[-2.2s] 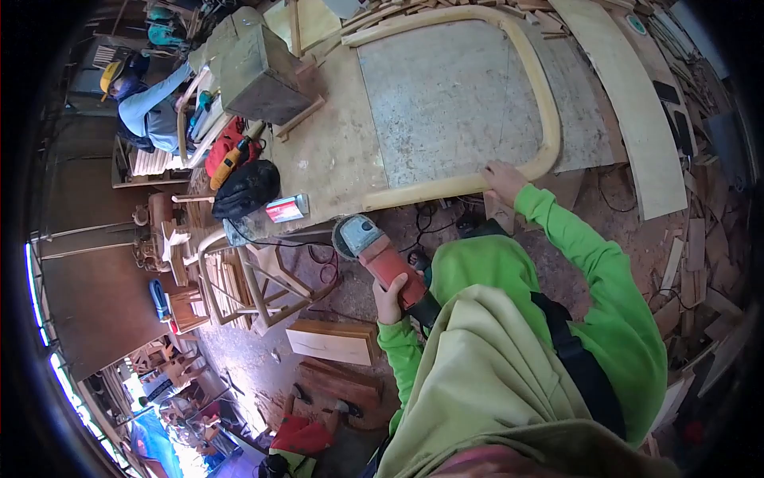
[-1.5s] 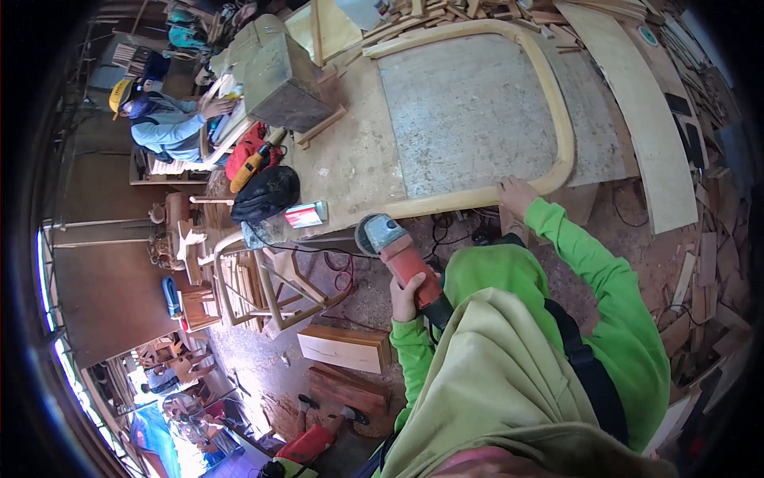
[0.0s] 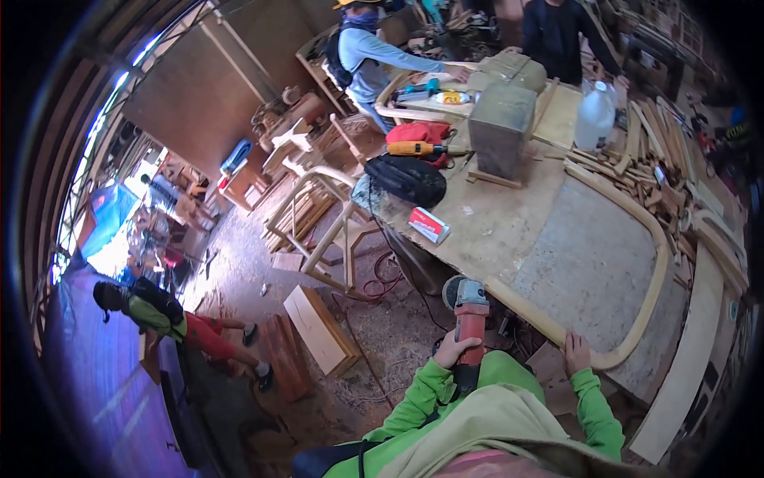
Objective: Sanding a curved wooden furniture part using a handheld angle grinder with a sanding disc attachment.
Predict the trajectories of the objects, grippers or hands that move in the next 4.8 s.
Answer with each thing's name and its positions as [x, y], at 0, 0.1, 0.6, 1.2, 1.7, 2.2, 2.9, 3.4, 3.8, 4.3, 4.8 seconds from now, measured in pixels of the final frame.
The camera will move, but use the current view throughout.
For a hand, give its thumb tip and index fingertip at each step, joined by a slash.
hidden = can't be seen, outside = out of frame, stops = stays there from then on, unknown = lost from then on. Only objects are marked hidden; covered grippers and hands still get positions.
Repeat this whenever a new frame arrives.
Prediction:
red angle grinder with sanding disc: [470, 327] [470, 327] [479, 330] [489, 330] [487, 329] [484, 331] [467, 334] [462, 346] [482, 331] [487, 335] [470, 327]
left hand: [478, 340]/[477, 332] [477, 340]/[477, 334] [484, 343]/[483, 340] [495, 343]/[494, 338] [491, 341]/[491, 336] [491, 344]/[489, 338] [478, 345]/[476, 339] [473, 351]/[469, 346] [491, 341]/[487, 337] [493, 343]/[490, 338] [481, 335]/[479, 331]
right hand: [561, 351]/[569, 331] [558, 350]/[568, 331] [554, 347]/[567, 332] [552, 349]/[566, 332] [552, 348]/[567, 333] [554, 345]/[569, 329] [556, 339]/[573, 329] [560, 333]/[575, 326] unknown

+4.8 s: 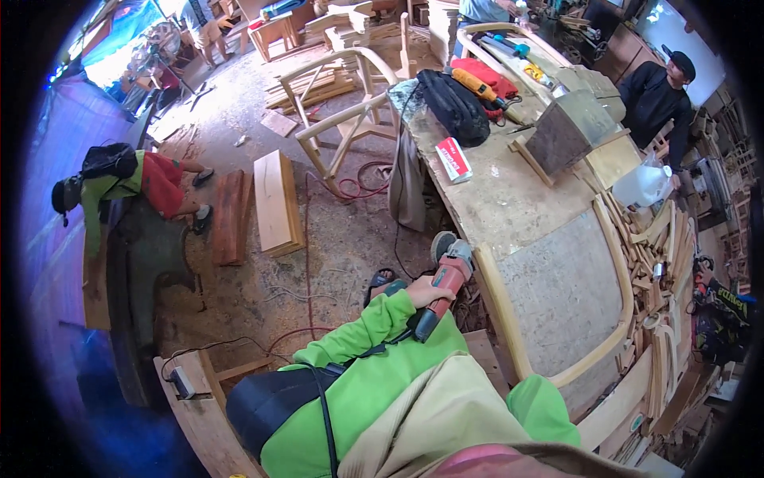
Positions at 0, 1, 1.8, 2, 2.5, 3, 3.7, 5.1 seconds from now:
red angle grinder with sanding disc: [445, 282] [414, 221] [360, 200] [351, 204] [351, 207] [351, 208] [422, 225] [465, 474]
left hand: [453, 296]/[449, 290] [418, 231]/[419, 232] [359, 194]/[375, 206] [346, 194]/[364, 206] [346, 199]/[364, 211] [347, 200]/[364, 214] [404, 256]/[429, 239] [406, 464]/[461, 459]
right hand: outside [570, 452]/[611, 473] [464, 460]/outside [459, 458]/outside [445, 448]/outside outside [369, 258]/[411, 244] [448, 472]/[458, 456]

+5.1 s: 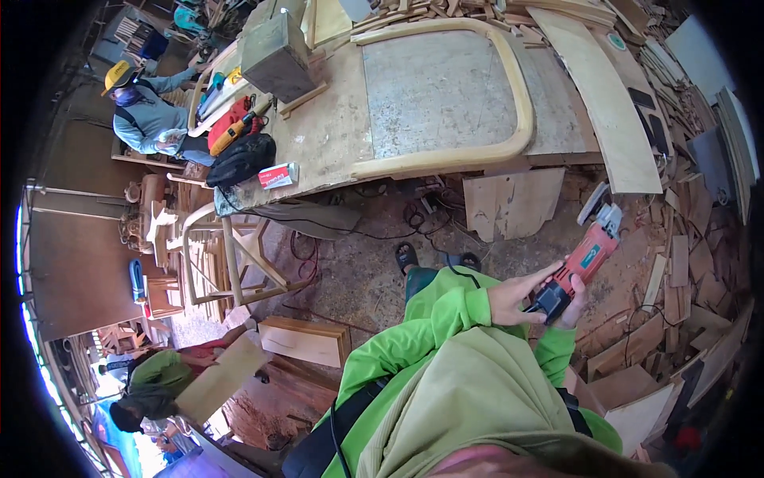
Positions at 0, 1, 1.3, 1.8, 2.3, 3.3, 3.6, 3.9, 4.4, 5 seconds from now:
red angle grinder with sanding disc: [586, 257] [573, 244] [587, 261] [581, 266] [565, 241] [522, 220] [529, 238] [523, 241] [482, 193] [467, 193]
left hand: [540, 321]/[559, 258] [529, 303]/[546, 263] [543, 320]/[558, 279] [542, 325]/[554, 275] [540, 304]/[542, 261] [498, 266]/[495, 239] [413, 187]/[411, 162] [417, 179]/[419, 164] [382, 181]/[381, 171] [369, 181]/[362, 170]
right hand: [577, 275]/[566, 256] [571, 253]/[553, 246] [581, 270]/[563, 265] [576, 277]/[559, 273] [549, 258]/[546, 250] [517, 241]/[515, 234] [519, 253]/[516, 251] [512, 252]/[511, 254] [466, 211]/[479, 206] [450, 211]/[462, 205]

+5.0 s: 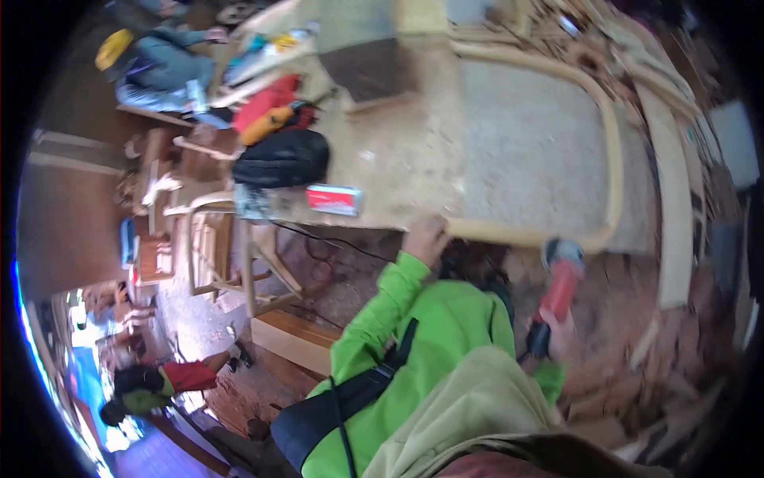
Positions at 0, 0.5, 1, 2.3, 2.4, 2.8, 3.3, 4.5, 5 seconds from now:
red angle grinder with sanding disc: [559, 290] [537, 280] [524, 274] [555, 278] [564, 284] [498, 286] [510, 289] [479, 270] [477, 270]
left hand: [447, 236]/[441, 221] [439, 238]/[432, 215] [438, 241]/[431, 217] [440, 241]/[431, 219] [444, 244]/[433, 223] [502, 302]/[508, 295] [520, 308]/[524, 297] [479, 302]/[485, 287] [476, 300]/[482, 288]
right hand: [541, 307]/[548, 297] [521, 303]/[530, 289] [506, 298]/[517, 282] [537, 301]/[549, 285] [543, 305]/[557, 288] [493, 328]/[510, 291] [493, 348]/[502, 319] [457, 312]/[467, 294] [454, 314]/[466, 294]

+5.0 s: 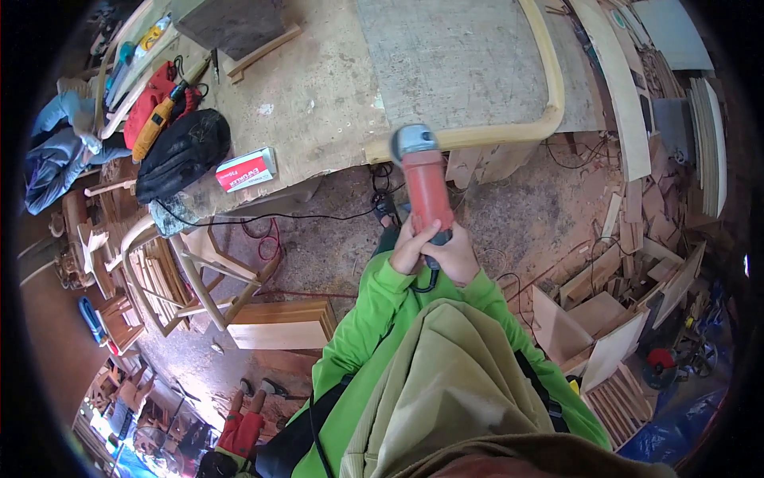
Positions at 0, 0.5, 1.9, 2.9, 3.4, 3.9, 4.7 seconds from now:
red angle grinder with sanding disc: [426, 189] [490, 190] [539, 168] [539, 169] [495, 170] [502, 168] [527, 160]
left hand: [436, 221]/[438, 206] [418, 196]/[396, 168] [377, 169]/[370, 143] stops
right hand: [418, 244]/[423, 218] [471, 240]/[476, 221] [521, 204]/[523, 202] [525, 206]/[526, 205] [496, 219]/[496, 213] [498, 214]/[499, 209] [517, 199]/[517, 198]

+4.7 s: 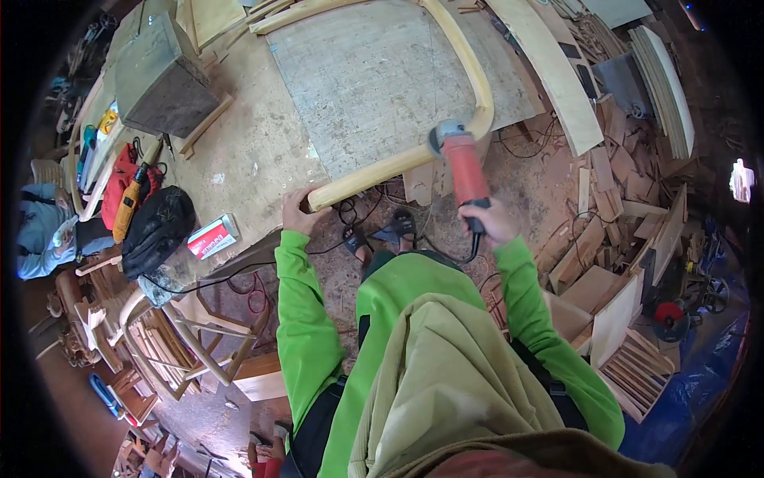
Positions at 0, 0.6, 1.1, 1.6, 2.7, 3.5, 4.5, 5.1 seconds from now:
red angle grinder with sanding disc: [463, 168] [437, 184] [366, 217] [373, 207] [417, 192] [422, 189] [475, 173] [415, 197]
right hand: [461, 208]/[462, 207] [440, 230]/[441, 226] [380, 262]/[382, 251] [378, 251]/[382, 245] [415, 233]/[417, 230] [419, 231]/[421, 231] [466, 211]/[468, 210] [427, 241]/[426, 229]

